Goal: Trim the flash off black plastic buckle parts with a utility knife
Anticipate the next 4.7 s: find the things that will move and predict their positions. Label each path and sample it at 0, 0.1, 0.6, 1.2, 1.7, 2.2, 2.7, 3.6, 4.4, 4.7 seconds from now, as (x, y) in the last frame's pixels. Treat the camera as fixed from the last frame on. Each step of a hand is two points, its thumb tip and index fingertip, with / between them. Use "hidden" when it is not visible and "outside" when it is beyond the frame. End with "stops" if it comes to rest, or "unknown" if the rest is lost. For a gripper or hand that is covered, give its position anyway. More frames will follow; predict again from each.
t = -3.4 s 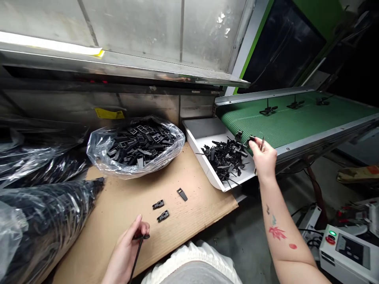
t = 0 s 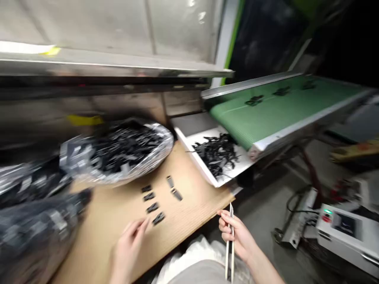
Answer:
utility knife: (230, 241) (217, 243) (187, 233) (176, 241) (174, 236) (174, 231) (175, 225) (173, 240) (172, 232) (169, 234)
black plastic buckle: (159, 219) (159, 219) (162, 224) (163, 239) (162, 241) (152, 228) (154, 232) (153, 241) (159, 242) (158, 241)
left hand: (148, 222)/(147, 220) (148, 229)/(148, 231) (159, 230)/(162, 220) (158, 253)/(162, 237) (158, 252)/(163, 236) (150, 239)/(152, 223) (139, 233)/(148, 227) (143, 251)/(151, 236) (139, 256)/(149, 241) (140, 254)/(151, 239)
right hand: (221, 215)/(219, 217) (206, 223)/(204, 223) (192, 235)/(182, 240) (183, 235)/(177, 237) (175, 233)/(176, 252) (160, 252)/(167, 277) (171, 222)/(161, 226) (160, 243)/(167, 264) (167, 235)/(169, 254) (164, 239)/(170, 257)

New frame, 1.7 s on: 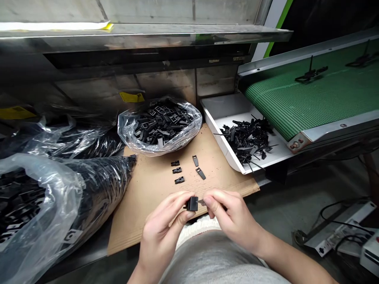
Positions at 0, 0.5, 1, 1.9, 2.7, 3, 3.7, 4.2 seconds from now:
utility knife: (205, 203) (205, 198) (206, 194) (204, 205) (204, 199) (201, 200) (210, 193) (208, 180)
black plastic buckle: (192, 204) (182, 191) (184, 194) (183, 201) (188, 204) (188, 202) (187, 193) (184, 187)
left hand: (190, 211)/(196, 200) (184, 199)/(185, 187) (177, 192)/(183, 189) (179, 206)/(187, 196) (176, 209)/(186, 200) (176, 208)/(187, 199) (186, 201)/(187, 191) (185, 193)/(183, 180)
right hand: (207, 200)/(206, 216) (194, 212)/(199, 232) (203, 191)/(193, 192) (193, 205)/(199, 222) (199, 200)/(200, 215) (197, 202)/(202, 218) (196, 197)/(190, 188) (203, 187)/(196, 186)

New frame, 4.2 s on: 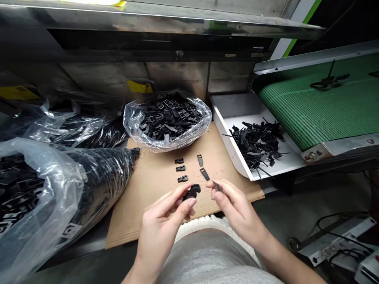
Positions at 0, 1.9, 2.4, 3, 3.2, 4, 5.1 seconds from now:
utility knife: (219, 188) (219, 213) (217, 202) (201, 209) (216, 199) (210, 200) (207, 219)
black plastic buckle: (182, 179) (182, 179) (190, 190) (185, 215) (184, 217) (191, 214) (187, 219)
left hand: (193, 200)/(192, 185) (160, 185)/(161, 181) (189, 193)/(189, 184) (185, 225)/(188, 213) (184, 225)/(188, 214) (190, 220)/(191, 208) (187, 223)/(196, 217)
right hand: (214, 195)/(206, 193) (208, 204)/(202, 195) (217, 207)/(207, 203) (208, 208)/(201, 207) (217, 201)/(207, 204) (196, 200)/(198, 201) (202, 219)/(196, 230)

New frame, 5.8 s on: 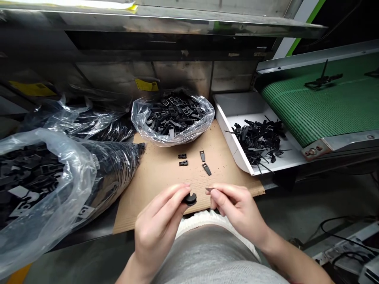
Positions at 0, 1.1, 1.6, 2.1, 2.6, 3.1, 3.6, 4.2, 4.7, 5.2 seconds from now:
utility knife: (212, 191) (209, 198) (225, 206) (223, 182) (209, 184) (217, 187) (215, 176) (224, 187) (218, 217) (225, 182)
black plastic buckle: (184, 163) (184, 163) (184, 163) (199, 171) (196, 183) (193, 181) (196, 188) (200, 190) (193, 186) (199, 180)
right hand: (210, 192)/(206, 203) (193, 186)/(193, 184) (217, 186)/(214, 186) (222, 183)/(214, 185) (209, 185)/(204, 192) (214, 190)/(201, 192) (215, 181)/(206, 183) (208, 187)/(204, 185) (209, 192)/(211, 197) (228, 182)/(218, 185)

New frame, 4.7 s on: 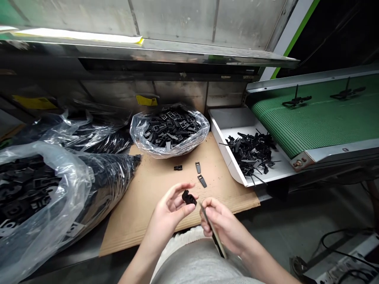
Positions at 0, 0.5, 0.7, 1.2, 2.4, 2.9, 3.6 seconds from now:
utility knife: (213, 230) (220, 194) (215, 198) (209, 198) (210, 210) (204, 203) (220, 201)
black plastic buckle: (189, 198) (196, 192) (205, 197) (190, 197) (187, 197) (191, 195) (191, 195)
left hand: (196, 204)/(191, 187) (196, 197)/(199, 191) (202, 205)/(208, 198) (191, 205)/(196, 199) (191, 204)/(192, 193) stops
right hand: (205, 204)/(207, 210) (223, 194)/(213, 197) (222, 201)/(211, 198) (213, 202)/(202, 194) (207, 212)/(196, 205) (203, 208)/(197, 220) (208, 187)/(209, 196)

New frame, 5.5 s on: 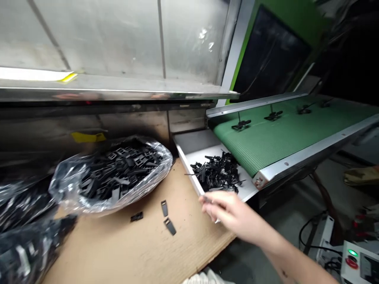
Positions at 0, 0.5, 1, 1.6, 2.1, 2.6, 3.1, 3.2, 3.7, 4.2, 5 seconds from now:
utility knife: (208, 200) (240, 112) (239, 117) (237, 126) (189, 223) outside outside outside outside outside outside
black plastic buckle: (137, 217) (137, 217) (137, 217) (137, 229) outside outside outside outside outside outside outside
black sprue with buckle parts: (241, 125) (241, 125) (232, 126) (217, 127) (184, 222) (189, 222) stops
right hand: (206, 205)/(196, 204) (237, 111)/(241, 110) unknown

